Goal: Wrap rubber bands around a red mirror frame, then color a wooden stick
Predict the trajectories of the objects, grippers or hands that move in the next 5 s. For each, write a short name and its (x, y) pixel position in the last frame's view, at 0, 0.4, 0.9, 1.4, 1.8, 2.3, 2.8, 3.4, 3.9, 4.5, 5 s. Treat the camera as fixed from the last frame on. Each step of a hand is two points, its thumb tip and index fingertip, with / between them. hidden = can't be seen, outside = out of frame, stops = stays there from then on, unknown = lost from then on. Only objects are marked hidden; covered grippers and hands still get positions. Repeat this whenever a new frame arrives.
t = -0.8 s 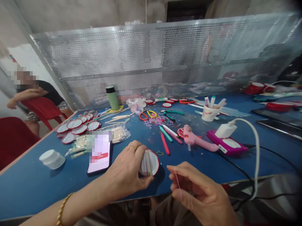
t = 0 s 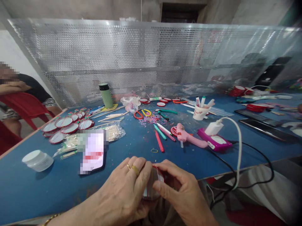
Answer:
round red-rimmed mirror frame: (152, 183) (151, 183) (151, 183) (148, 181) (143, 174) (134, 162) (132, 164) (133, 164) (132, 162) (136, 170) (135, 153)
pink rubber band: (158, 175) (156, 176) (156, 176) (153, 180) (144, 174) (137, 163) (134, 164) (135, 164) (132, 163) (139, 170) (138, 153)
left hand: (143, 190)/(154, 169) (142, 189)/(153, 167) (142, 189)/(153, 169) (141, 190)/(155, 165) (142, 181)/(146, 156) (140, 172)/(135, 145) (137, 172)/(134, 145) (137, 173)/(134, 145) (135, 172)/(133, 144) (136, 184)/(138, 147) (132, 150)/(128, 157)
right hand: (151, 181)/(148, 172) (150, 181)/(146, 170) (149, 180)/(145, 174) (145, 178)/(148, 181) (153, 174)/(147, 166) (156, 180)/(154, 170) (152, 182)/(151, 177) (153, 182)/(153, 174) (160, 180)/(159, 173) (144, 158)/(139, 156) (144, 143)/(142, 144)

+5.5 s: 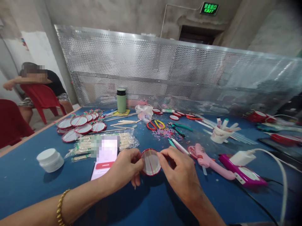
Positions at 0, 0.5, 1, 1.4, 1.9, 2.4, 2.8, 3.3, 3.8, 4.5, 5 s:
round red-rimmed mirror frame: (151, 162) (150, 163) (150, 164) (153, 168) (154, 169) (154, 170) (154, 171) (154, 172) (154, 172) (154, 172) (154, 168)
pink rubber band: (151, 163) (150, 164) (151, 165) (154, 168) (155, 169) (155, 170) (154, 171) (154, 172) (154, 172) (154, 172) (154, 168)
left hand: (145, 164)/(144, 167) (144, 163)/(143, 168) (144, 164)/(144, 169) (145, 167)/(145, 171) (146, 158)/(149, 157) (147, 160)/(149, 159) (146, 161)/(148, 162) (147, 160)/(146, 161) (146, 161)/(146, 161) (146, 161)/(146, 161) (148, 157)/(148, 157)
right hand: (160, 152)/(160, 159) (157, 160)/(157, 167) (159, 161)/(159, 168) (159, 158)/(155, 161) (159, 158)/(156, 162) (159, 159)/(156, 163) (158, 160)/(156, 165) (158, 160)/(155, 165) (158, 160)/(154, 163) (158, 160)/(155, 165) (161, 159)/(157, 161)

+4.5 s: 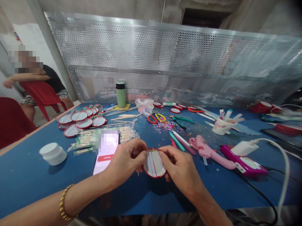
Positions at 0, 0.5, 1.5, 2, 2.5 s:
left hand: (146, 153)/(147, 153) (148, 150)/(149, 149) (148, 156)/(147, 162) (146, 159)/(145, 164) (145, 159)/(144, 166)
right hand: (159, 152)/(156, 157) (161, 151)/(158, 153) (164, 150)/(157, 150) (165, 152)/(155, 147) (165, 153)/(153, 145)

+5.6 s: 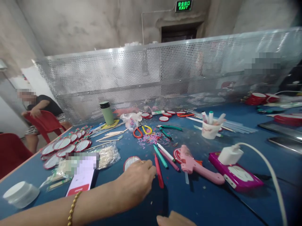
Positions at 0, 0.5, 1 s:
left hand: (149, 177)/(151, 180) (150, 137)/(150, 139) (112, 122)/(114, 126)

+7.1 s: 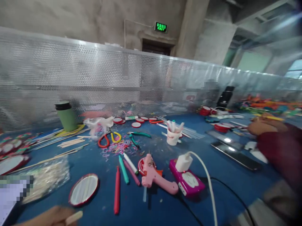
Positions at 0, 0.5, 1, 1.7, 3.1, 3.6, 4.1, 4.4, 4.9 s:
flat wooden stick: hidden hidden hidden outside hidden hidden hidden outside (55, 225)
red marker pen: (117, 190) (117, 190) (117, 190) hidden (78, 188) (92, 178) (89, 183) (103, 192) (103, 200)

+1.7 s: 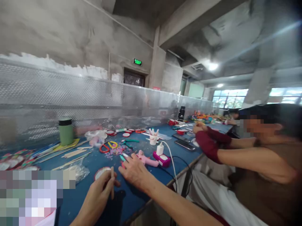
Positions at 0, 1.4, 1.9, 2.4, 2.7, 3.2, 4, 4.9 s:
flat wooden stick: (112, 183) hidden hidden hidden (110, 176) (109, 176) (110, 175) (111, 174)
red marker pen: hidden (108, 166) (115, 160) (116, 161) (126, 161) (128, 164) stops
right hand: (123, 169)/(125, 169) (103, 157)/(105, 157) (111, 156)/(110, 151) (111, 155)/(110, 153) (113, 157)/(110, 158) (116, 161)/(113, 160) (114, 162)/(113, 166) (113, 162)/(112, 166)

